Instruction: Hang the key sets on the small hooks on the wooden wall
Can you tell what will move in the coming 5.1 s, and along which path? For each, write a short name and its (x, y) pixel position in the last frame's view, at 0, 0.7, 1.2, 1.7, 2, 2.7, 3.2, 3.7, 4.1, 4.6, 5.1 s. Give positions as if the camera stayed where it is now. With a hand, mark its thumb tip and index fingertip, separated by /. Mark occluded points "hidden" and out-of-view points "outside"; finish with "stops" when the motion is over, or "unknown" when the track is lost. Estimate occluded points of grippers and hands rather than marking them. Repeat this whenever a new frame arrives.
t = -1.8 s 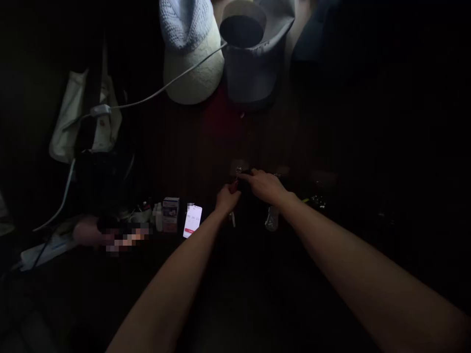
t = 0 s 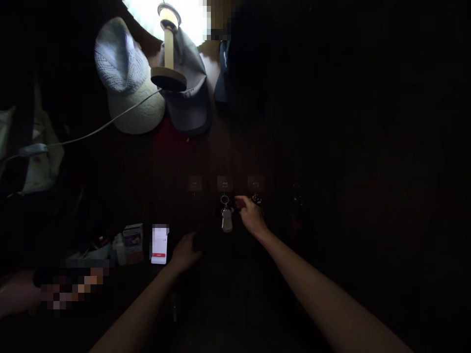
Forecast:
key ring with white fob: (227, 218) (229, 219) (227, 211) (214, 247) (214, 250) (212, 294) stops
small dark key set: hidden hidden hidden (227, 207) (227, 207) (228, 206) (229, 238) hidden hidden hidden (275, 259)
left hand: (200, 252)/(198, 235) (234, 206)/(232, 208) (228, 198)/(231, 202) (223, 230)/(222, 229) (224, 238)/(223, 233) (233, 207)/(229, 208) (231, 236)/(228, 240) (266, 201)/(254, 196) (267, 202)/(260, 200) (269, 198)/(265, 201) (265, 194)/(259, 192)
right hand: (244, 210)/(233, 197) (240, 208)/(228, 203) (239, 196)/(224, 188) (245, 204)/(228, 189) (242, 205)/(227, 192) (238, 201)/(224, 190) (251, 197)/(235, 186) (265, 214)/(256, 201) (277, 205)/(262, 195) (271, 197)/(256, 188) (271, 193)/(255, 187)

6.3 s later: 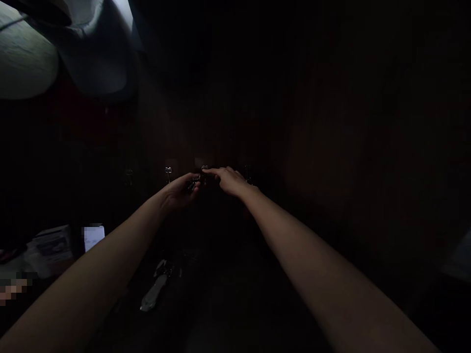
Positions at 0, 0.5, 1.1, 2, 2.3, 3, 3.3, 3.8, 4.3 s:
bunch of silver keys: (195, 183) (195, 189) (197, 205) (199, 282) stops
left hand: (199, 177)/(201, 177) (194, 174)/(199, 173) (201, 193)/(201, 191) (214, 190)/(207, 187) (208, 185)/(209, 186) (204, 185)/(205, 184) (207, 188)/(208, 189) (202, 184)/(198, 174) (205, 181)/(206, 180)

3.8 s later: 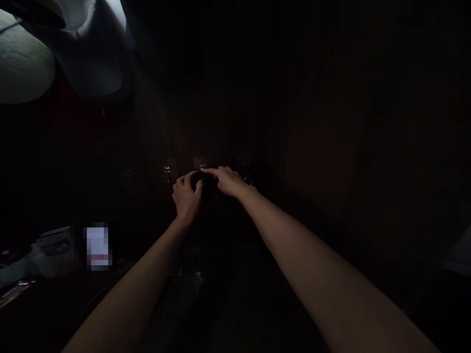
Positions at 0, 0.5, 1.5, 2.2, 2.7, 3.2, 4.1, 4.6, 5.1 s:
key with yellow tag: (202, 190) (202, 190) (202, 190) (202, 190) (202, 190) (202, 190) (202, 190) (203, 187) (202, 215)
left hand: (200, 183)/(196, 173) (203, 180)/(204, 179) (206, 181)/(211, 177) (199, 179)/(204, 179) (201, 183)/(204, 180) (203, 176)/(204, 179) (202, 218)/(200, 222) (208, 187)/(205, 186) (207, 214)/(205, 209)

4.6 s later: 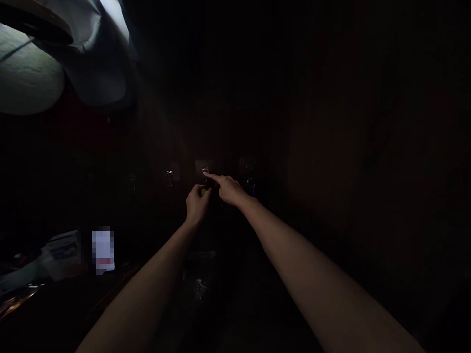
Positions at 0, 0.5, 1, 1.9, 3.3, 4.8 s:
key with yellow tag: (205, 190) (205, 219) (209, 255) stops
keys with blue and red tags: (250, 186) (250, 186) (252, 196) (256, 194) (249, 211) (226, 267)
left hand: (211, 190)/(208, 189) (209, 218)/(207, 213) (171, 294)/(174, 280) (168, 292)/(176, 284) (169, 291)/(175, 285) (130, 283)/(130, 269)
right hand: (221, 188)/(204, 173) (223, 192)/(203, 174) (244, 195)/(259, 188) (251, 180)/(258, 181) (258, 189)/(255, 202) (235, 270)/(235, 256)

